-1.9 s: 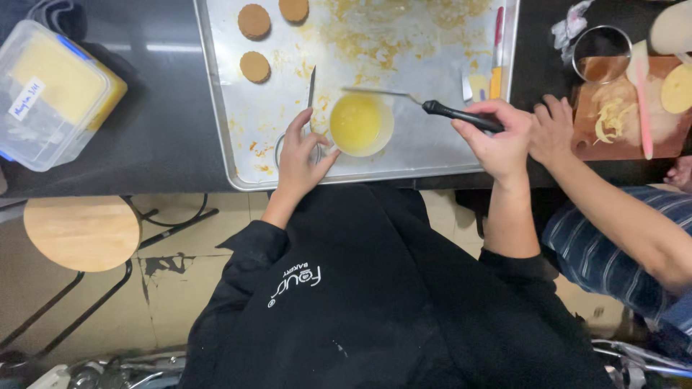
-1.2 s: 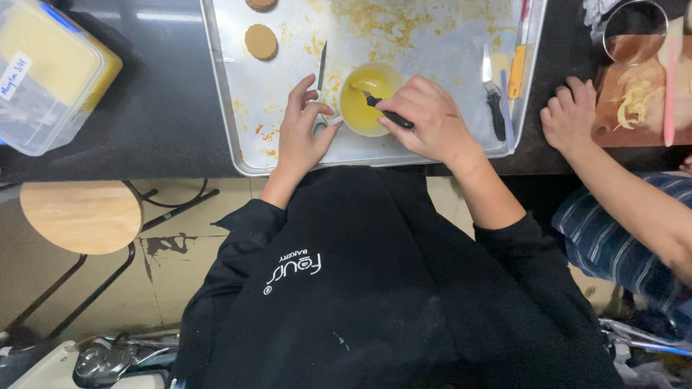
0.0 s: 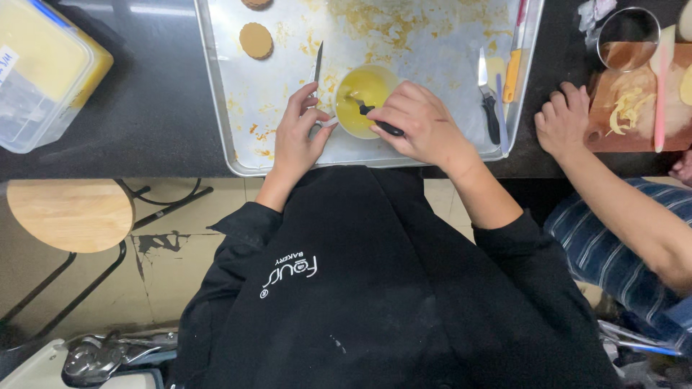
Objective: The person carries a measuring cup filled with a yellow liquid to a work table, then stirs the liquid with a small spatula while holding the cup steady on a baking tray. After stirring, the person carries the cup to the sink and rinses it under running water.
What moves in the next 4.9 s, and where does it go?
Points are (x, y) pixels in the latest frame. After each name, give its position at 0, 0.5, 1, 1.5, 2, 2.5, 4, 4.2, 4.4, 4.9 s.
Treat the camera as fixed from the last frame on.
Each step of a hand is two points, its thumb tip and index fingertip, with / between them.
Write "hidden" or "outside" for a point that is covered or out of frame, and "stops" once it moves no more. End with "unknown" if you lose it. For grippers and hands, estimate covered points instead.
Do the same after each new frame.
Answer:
translucent plastic measuring cup: (367, 100) (366, 103) (370, 110) (373, 119) (375, 103) (379, 107) (367, 93) (365, 94) (365, 97) (367, 100)
small black-handled offset spatula: (368, 110) (378, 126) (397, 127) (412, 130) (405, 128) (420, 139) (413, 121) (391, 116) (382, 122) (389, 141)
left hand: (330, 128)/(322, 121) (329, 130)/(322, 124) (330, 131)/(324, 124) (357, 150)/(336, 112) (360, 136)/(347, 81) (355, 138)/(350, 92) (342, 124)/(333, 83) (343, 125)/(335, 86) (342, 127)/(335, 89) (343, 130)/(337, 95)
right hand: (374, 129)/(375, 117) (387, 139)/(388, 128) (406, 128)/(407, 122) (424, 126)/(423, 121) (414, 131)/(418, 126) (430, 143)/(434, 142) (432, 134)/(429, 125) (404, 128)/(402, 123) (389, 135)/(388, 130) (398, 155)/(397, 150)

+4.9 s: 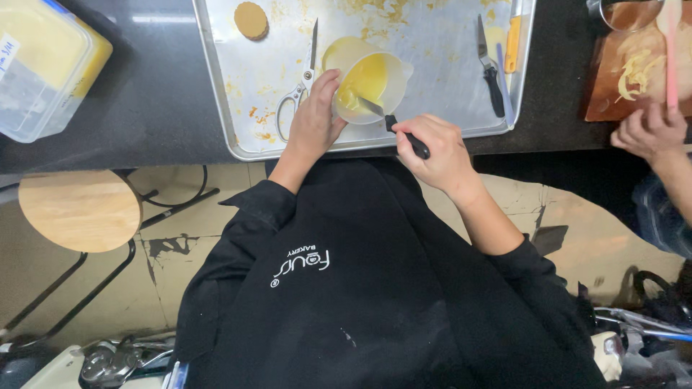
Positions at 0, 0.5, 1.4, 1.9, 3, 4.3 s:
small black-handled offset spatula: (390, 121) (409, 117) (396, 121) (387, 108) (384, 110) (391, 122)
right hand: (400, 135)/(399, 130) (425, 125)/(421, 121) (408, 133)/(406, 129) (399, 120)/(397, 116) (395, 119)/(394, 115) (398, 136)/(400, 134)

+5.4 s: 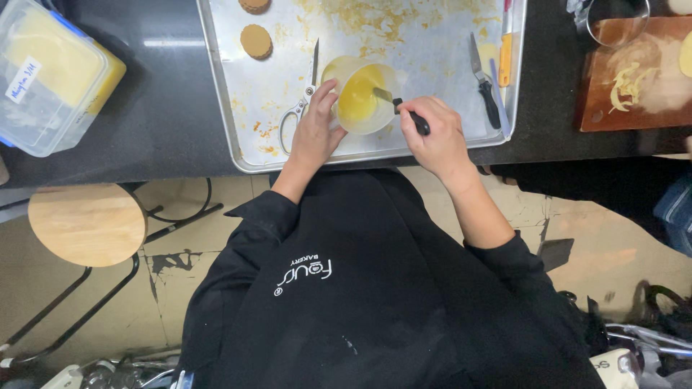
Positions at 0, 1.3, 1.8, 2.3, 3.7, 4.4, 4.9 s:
small black-handled offset spatula: (397, 104) (371, 98) (389, 110) (365, 109) (375, 130) (394, 122) (386, 133)
right hand: (403, 112)/(403, 110) (372, 116)/(373, 108) (392, 121)/(396, 119) (371, 124)/(371, 118) (384, 149)/(384, 142) (409, 132)/(407, 128) (397, 142)/(396, 140)

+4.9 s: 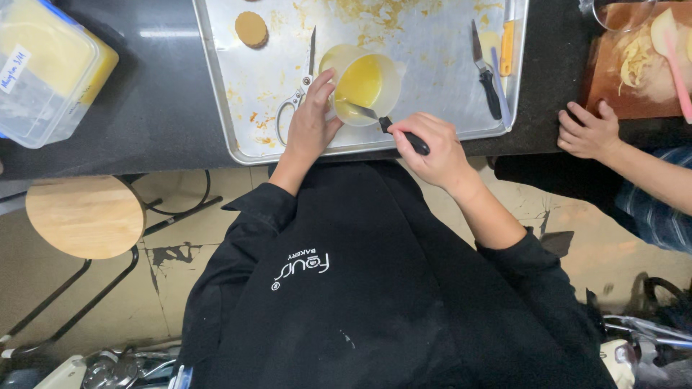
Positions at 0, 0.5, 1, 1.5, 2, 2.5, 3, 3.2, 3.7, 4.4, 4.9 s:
small black-handled offset spatula: (385, 123) (409, 117) (385, 122) (395, 112) (391, 126) (392, 114) (410, 116) (409, 98) (390, 119) (384, 111) (402, 111)
right hand: (396, 132)/(395, 130) (429, 114)/(425, 117) (396, 129)/(396, 128) (414, 112)/(410, 114) (408, 131)/(407, 131) (404, 119)/(404, 119) (429, 117)/(426, 119) (424, 105)/(423, 107) (404, 128)/(402, 127) (397, 119)/(395, 118) (420, 117)/(417, 117)

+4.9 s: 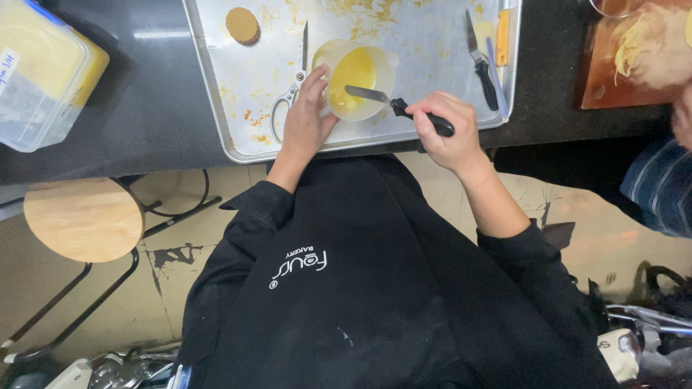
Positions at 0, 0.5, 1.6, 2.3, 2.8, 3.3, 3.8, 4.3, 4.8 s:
small black-handled offset spatula: (398, 106) (374, 117) (385, 123) (381, 114) (396, 101) (380, 117) (404, 106) (385, 114) (403, 104)
right hand: (417, 112)/(413, 111) (388, 128)/(386, 127) (405, 122)/(400, 125) (394, 116)/(393, 117) (417, 101)/(414, 104) (394, 120)/(393, 121) (432, 100)/(423, 106) (397, 114)/(397, 116) (427, 100)/(421, 105)

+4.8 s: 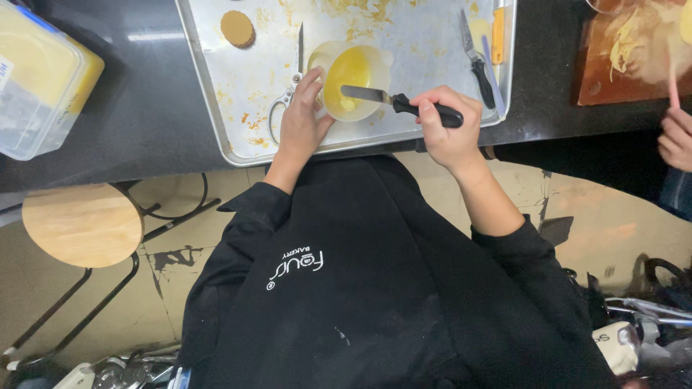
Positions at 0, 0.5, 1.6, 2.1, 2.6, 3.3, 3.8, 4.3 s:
small black-handled offset spatula: (400, 103) (382, 110) (380, 116) (380, 104) (379, 119) (384, 118) (382, 109) (380, 107)
right hand: (423, 98)/(417, 104) (392, 115)/(393, 115) (393, 120)/(390, 121) (396, 105)/(394, 107) (393, 123)/(391, 124) (397, 122)/(395, 124) (392, 112)/(393, 114) (394, 110)/(393, 112)

